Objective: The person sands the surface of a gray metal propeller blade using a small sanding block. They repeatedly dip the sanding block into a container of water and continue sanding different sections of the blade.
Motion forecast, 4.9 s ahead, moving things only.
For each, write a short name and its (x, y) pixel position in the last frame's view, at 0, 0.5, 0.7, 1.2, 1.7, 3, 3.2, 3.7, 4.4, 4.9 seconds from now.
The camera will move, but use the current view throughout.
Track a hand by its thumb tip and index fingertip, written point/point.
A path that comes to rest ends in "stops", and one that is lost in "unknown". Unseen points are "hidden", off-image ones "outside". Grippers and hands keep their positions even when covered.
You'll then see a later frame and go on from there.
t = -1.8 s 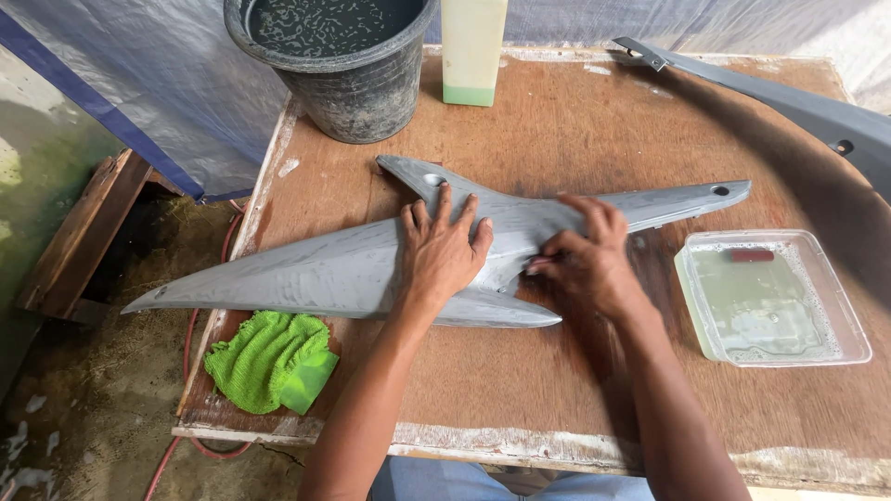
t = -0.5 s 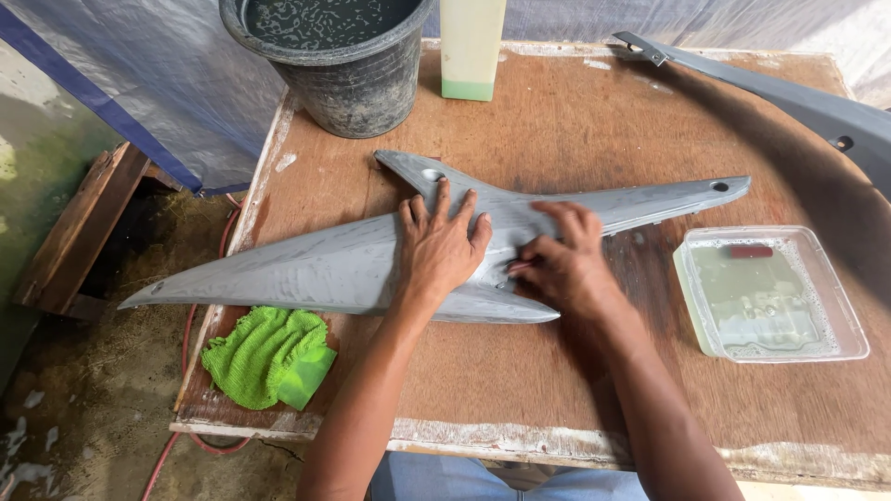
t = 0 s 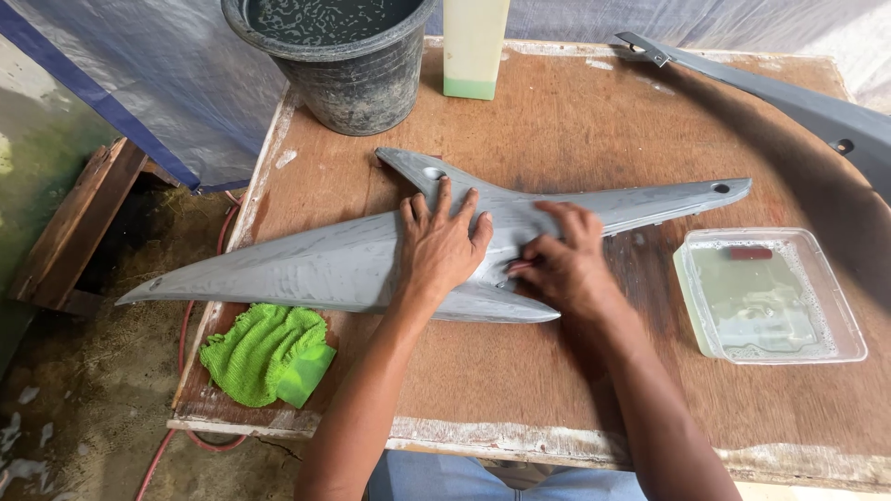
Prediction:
small dark red sanding block: (519, 263) (518, 261) (541, 254) (540, 250) (531, 251) (540, 252) (516, 258) (515, 260) (564, 243) (564, 246)
right hand: (510, 273)/(528, 256) (508, 270)/(526, 254) (531, 259)/(550, 244) (529, 256)/(547, 241) (516, 258)/(536, 242) (528, 260)/(548, 243) (508, 265)/(524, 248) (506, 268)/(522, 251) (550, 250)/(575, 235) (550, 254)/(573, 236)

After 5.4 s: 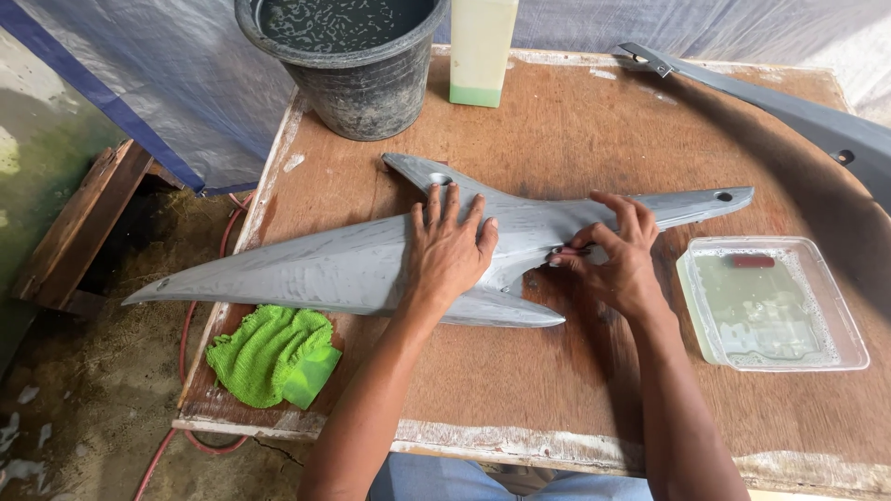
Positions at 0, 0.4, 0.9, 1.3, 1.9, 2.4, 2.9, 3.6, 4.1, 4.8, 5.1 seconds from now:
small dark red sanding block: (568, 252) (543, 257) (527, 261) (526, 264) (523, 257) (520, 262) (517, 271) (553, 257) (553, 256) (557, 256) (549, 258)
right hand: (552, 259)/(576, 243) (529, 264)/(549, 248) (515, 269)/(536, 253) (513, 270)/(533, 254) (508, 265)/(530, 250) (504, 270)/(529, 256) (503, 274)/(524, 260) (542, 265)/(562, 249) (540, 262)/(561, 247) (541, 262)/(564, 247) (535, 266)/(557, 250)

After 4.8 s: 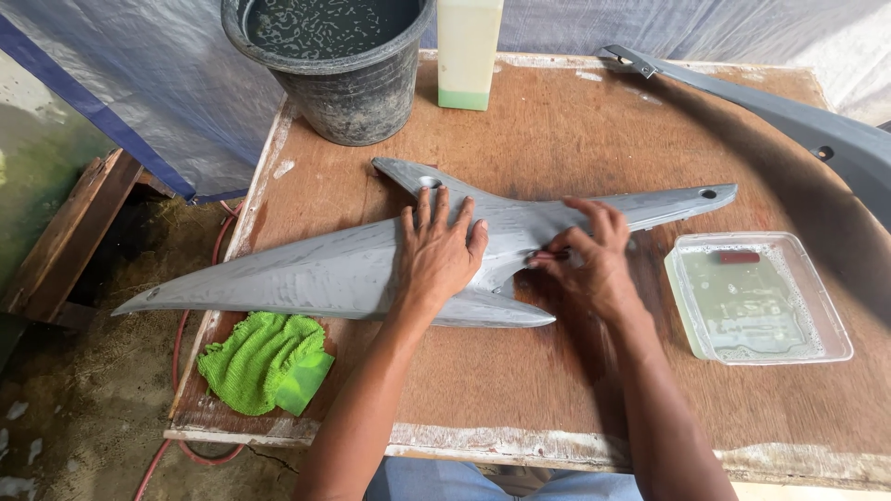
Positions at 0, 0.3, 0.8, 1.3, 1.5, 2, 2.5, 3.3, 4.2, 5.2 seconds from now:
small dark red sanding block: (546, 256) (538, 258) (539, 256) (536, 256) (548, 254) (554, 252) (553, 256) (524, 265) (504, 269) (527, 260)
right hand: (531, 262)/(553, 247) (525, 267)/(546, 250) (525, 263)/(546, 247) (524, 265)/(545, 249) (536, 259)/(559, 245) (543, 259)/(566, 244) (540, 259)/(562, 247) (512, 269)/(532, 254) (492, 274)/(514, 259) (514, 267)/(537, 252)

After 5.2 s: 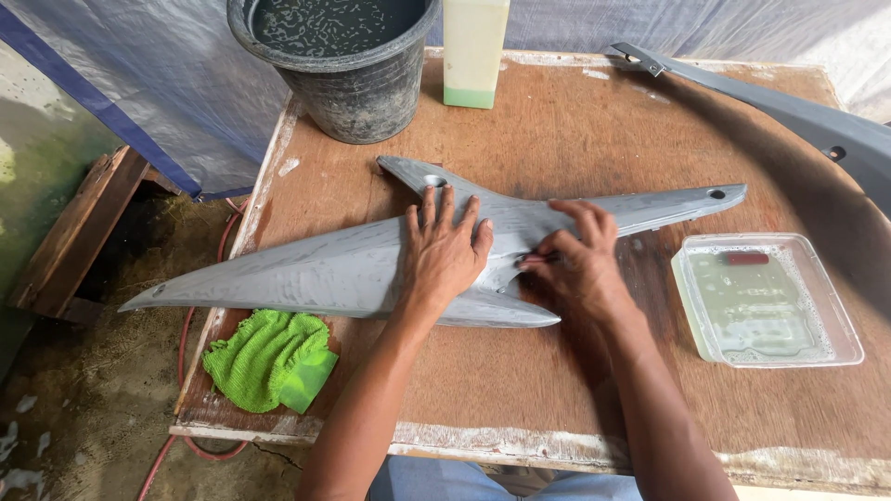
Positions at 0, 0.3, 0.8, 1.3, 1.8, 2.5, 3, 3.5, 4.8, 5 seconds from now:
small dark red sanding block: (532, 259) (550, 255) (530, 259) (517, 263) (512, 262) (561, 251) (549, 256) (541, 261) (535, 264) (519, 271)
right hand: (519, 266)/(543, 251) (536, 260)/(559, 247) (518, 266)/(539, 250) (505, 269)/(524, 254) (499, 268)/(523, 252) (546, 256)/(569, 242) (537, 262)/(558, 248) (530, 266)/(551, 250) (523, 269)/(546, 254) (510, 276)/(528, 261)

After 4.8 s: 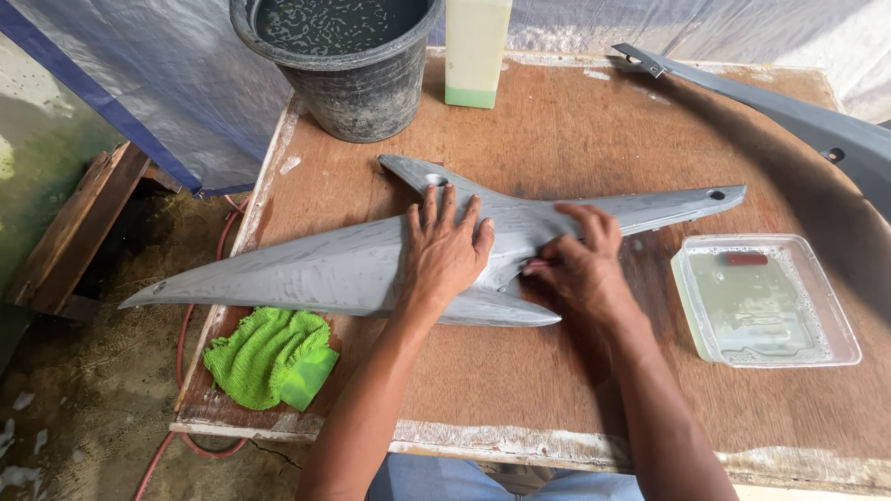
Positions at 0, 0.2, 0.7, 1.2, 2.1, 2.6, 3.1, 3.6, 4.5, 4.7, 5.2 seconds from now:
small dark red sanding block: (536, 263) (520, 270) (511, 267) (507, 272) (538, 260) (549, 256) (555, 255) (558, 253) (528, 261) (558, 252) (560, 250)
right hand: (524, 268)/(546, 254) (511, 275)/(529, 260) (497, 274)/(520, 258) (491, 277)/(518, 251) (525, 266)/(551, 248) (535, 263)/(561, 246) (540, 262)/(569, 245) (543, 260)/(573, 245) (515, 267)/(540, 247) (542, 257)/(572, 242) (546, 256)/(578, 243)

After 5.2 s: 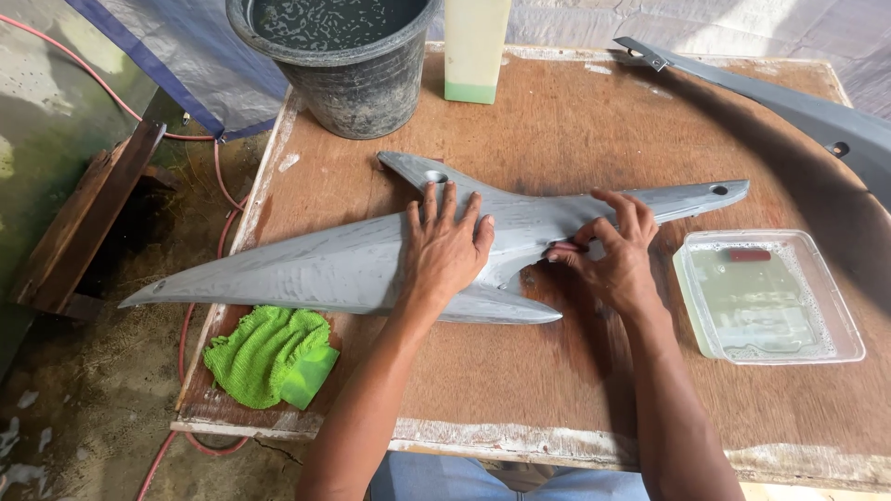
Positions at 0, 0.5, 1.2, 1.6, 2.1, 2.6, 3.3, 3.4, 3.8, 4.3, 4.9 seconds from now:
small dark red sanding block: (562, 248) (569, 244) (527, 260) (570, 244) (571, 243) (581, 239) (714, 275) (725, 269) (726, 278) (755, 259) (542, 239)
right hand: (547, 253)/(580, 240) (553, 252)/(587, 236) (509, 266)/(541, 249) (553, 251)/(585, 237) (554, 246)/(586, 234) (568, 239)/(596, 230) (724, 291)/(721, 286) (727, 285)/(722, 275) (717, 301)/(718, 274) (732, 253)/(752, 260) (540, 274)/(529, 265)

